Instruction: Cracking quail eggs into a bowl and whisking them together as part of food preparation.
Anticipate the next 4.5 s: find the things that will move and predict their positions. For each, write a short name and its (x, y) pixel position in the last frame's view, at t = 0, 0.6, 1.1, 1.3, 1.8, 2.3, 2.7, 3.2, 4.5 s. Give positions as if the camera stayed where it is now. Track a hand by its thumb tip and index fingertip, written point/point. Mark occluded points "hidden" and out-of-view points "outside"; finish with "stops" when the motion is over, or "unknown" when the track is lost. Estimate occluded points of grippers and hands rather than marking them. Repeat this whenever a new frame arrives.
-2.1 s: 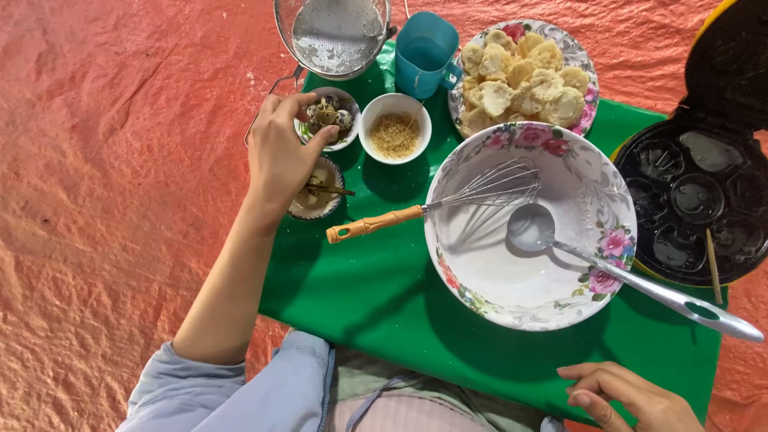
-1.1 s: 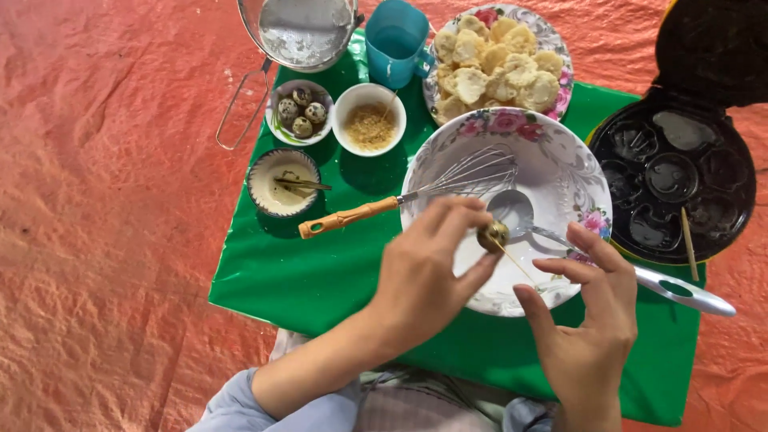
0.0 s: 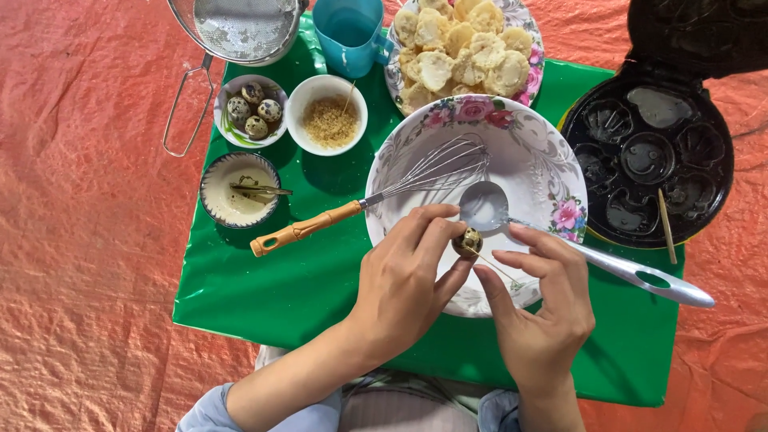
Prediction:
speckled quail egg: (468, 242) (471, 244) (462, 236) (467, 237) (464, 238) (463, 235) (473, 245) (477, 252) (474, 259)
wooden toothpick: (492, 265) (498, 267) (528, 274) (503, 259) (493, 260) (526, 275) (496, 273) (503, 267) (499, 275)
left hand: (466, 250)/(459, 234) (470, 249)/(465, 232) (451, 241)/(457, 224) (450, 243)/(463, 229) (467, 243)/(476, 239) (461, 242)/(461, 223) (469, 246)/(472, 233) (479, 255)/(471, 241) (477, 267)/(471, 246)
right hand: (482, 265)/(498, 256) (505, 268)/(508, 279) (532, 262)/(533, 283) (509, 251)/(505, 269) (499, 256)/(498, 273) (532, 270)/(528, 285) (506, 273)/(505, 286) (510, 264)/(508, 281) (516, 271)/(517, 284)

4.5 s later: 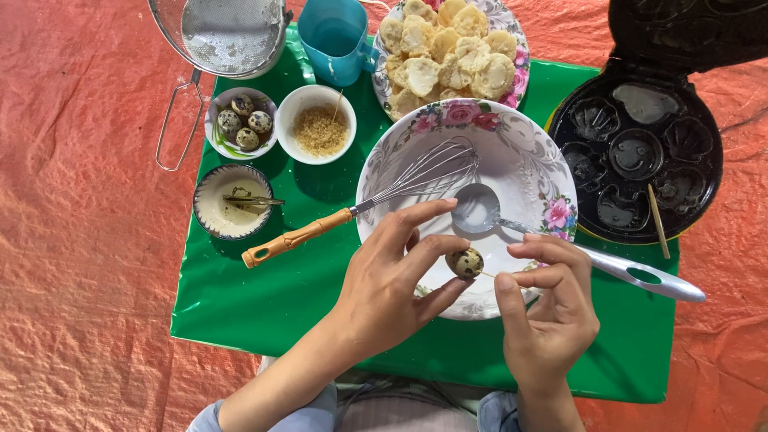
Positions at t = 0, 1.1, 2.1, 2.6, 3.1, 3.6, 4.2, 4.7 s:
speckled quail egg: (464, 262) (459, 243) (483, 244) (484, 240) (475, 241) (478, 255) (478, 245) hidden
wooden toothpick: (491, 276) (507, 271) (501, 270) (498, 270) (495, 268) (490, 272) (501, 269) (500, 270)
left hand: (468, 269)/(461, 248) (460, 242)/(464, 237) (483, 247)/(487, 248) (489, 244)/(496, 246) (462, 224)/(472, 226) (479, 250)/(476, 238) (481, 247)/(475, 255) (492, 251)/(492, 254)

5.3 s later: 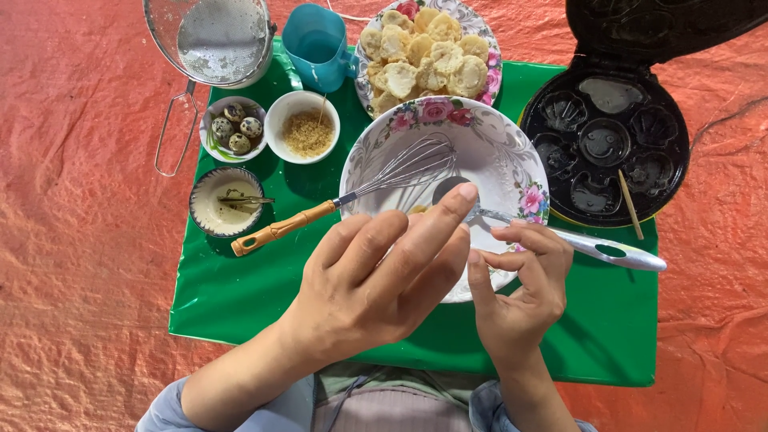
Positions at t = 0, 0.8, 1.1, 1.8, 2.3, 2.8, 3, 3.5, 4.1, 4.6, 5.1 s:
speckled quail egg: hidden (435, 232) (442, 239) (432, 251) (226, 139) (226, 123) (228, 122) (227, 122) (226, 121) (218, 117) (427, 240)
wooden toothpick: (464, 248) (459, 249) (474, 250) (455, 255) (325, 168) (239, 110) (240, 109) (233, 109) (229, 108) (317, 165) (449, 249)
left hand: (461, 233)/(453, 227) (442, 240)/(430, 218) (448, 248)/(436, 227) (439, 260)/(427, 235) (245, 150)/(220, 130) (234, 132)/(218, 114) (234, 130)/(217, 114) (232, 133)/(215, 118) (229, 137)/(212, 119) (222, 132)/(198, 116) (427, 250)/(417, 227)
right hand: (478, 249)/(478, 261) (469, 249)/(469, 260) (483, 254)/(483, 266) (450, 261)/(465, 243) (464, 260)/(472, 237) (461, 259)/(468, 236) (461, 257)/(469, 235) (460, 257)/(467, 235) (461, 257)/(468, 235) (468, 256)/(472, 234) (454, 260)/(470, 238)

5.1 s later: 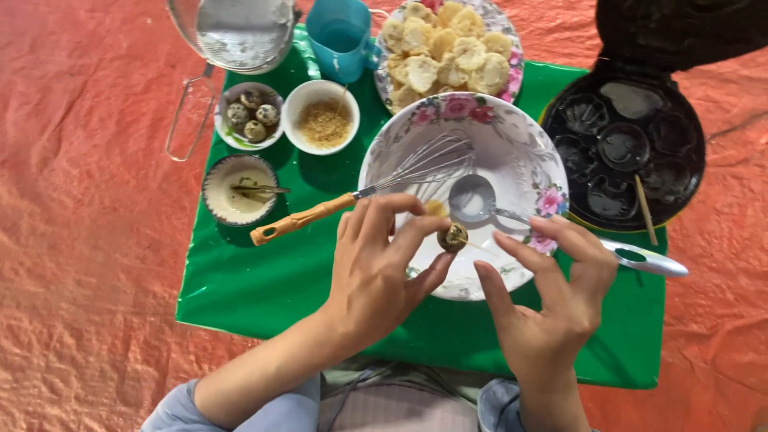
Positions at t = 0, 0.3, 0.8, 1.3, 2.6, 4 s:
speckled quail egg: (452, 236) (456, 237) (455, 232) (454, 226) (240, 111) (240, 109)
left hand: (451, 246)/(444, 222) (451, 240)/(450, 224) (459, 247)/(443, 218) (453, 234)/(447, 217) (241, 123)/(222, 107) (211, 96)/(159, 74)
right hand: (482, 257)/(498, 235) (486, 248)/(489, 253) (487, 255)/(487, 263) (504, 256)/(500, 268) (483, 265)/(487, 263) (492, 267)/(499, 273)

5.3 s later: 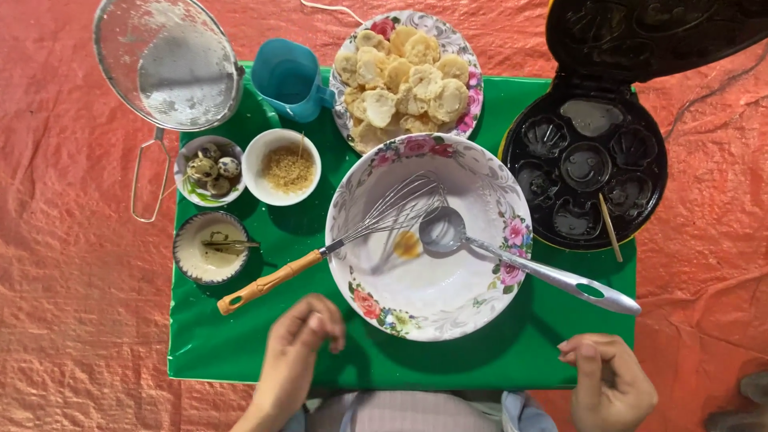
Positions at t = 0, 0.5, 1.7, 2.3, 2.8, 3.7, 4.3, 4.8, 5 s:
wire whisk with orange handle: (325, 251) (324, 243) (305, 263) (296, 264) (292, 266) (295, 262) (296, 264) (303, 266) (306, 265)
metal ladle: (521, 264) (523, 268) (462, 262) (463, 265) (465, 266) (476, 251) (478, 270) (541, 259) (542, 257)
left hand: (323, 316)/(330, 336) (266, 256)/(301, 245) (210, 302)/(278, 287) (195, 307)/(267, 288) (188, 308)/(261, 288) (198, 304)/(267, 283) (201, 303)/(269, 282) (211, 303)/(278, 285) (215, 301)/(277, 285)
right hand: (591, 336)/(568, 358) (579, 296)/(577, 279) (499, 269)/(488, 279) (505, 274)/(492, 278) (509, 277)/(494, 281) (507, 269)/(491, 269) (535, 281)/(519, 287) (614, 282)/(588, 287) (616, 282)/(590, 287)

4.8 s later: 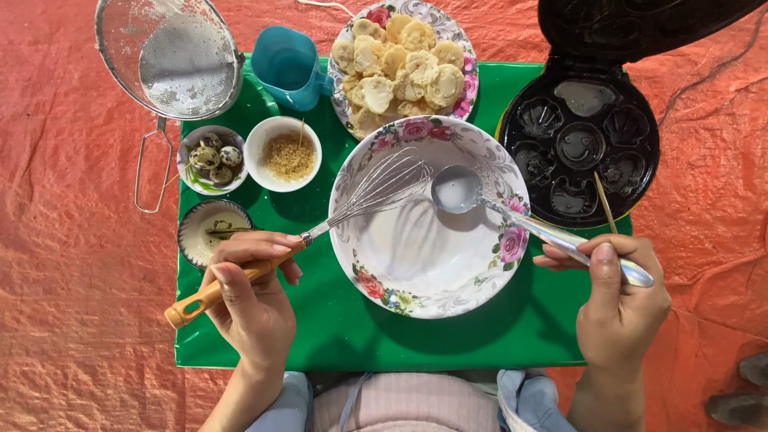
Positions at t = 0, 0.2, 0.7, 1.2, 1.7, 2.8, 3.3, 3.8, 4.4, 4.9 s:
wire whisk with orange handle: (306, 238) (308, 237) (306, 237) (306, 238) (302, 242) (378, 289) (309, 247) stops
metal ladle: (536, 228) (537, 226) (529, 236) (488, 225) (494, 247) (459, 269) (487, 261) (505, 226) (476, 223) (472, 244)
left hand: (218, 270)/(281, 257) (221, 269)/(281, 258) (218, 270)/(279, 258) (218, 273)/(279, 258) (211, 282)/(275, 265) (358, 328)/(382, 273) (213, 323)/(273, 267) (212, 324)/(275, 272) (223, 327)/(279, 272) (219, 324)/(277, 273)
right hand: (607, 245)/(582, 253) (609, 245)/(584, 253) (597, 241)/(580, 248) (535, 242)/(523, 244) (558, 243)/(541, 252) (495, 294)/(483, 299) (545, 253)/(527, 260) (562, 235)/(547, 242) (528, 234)/(511, 241) (534, 244)/(517, 252)

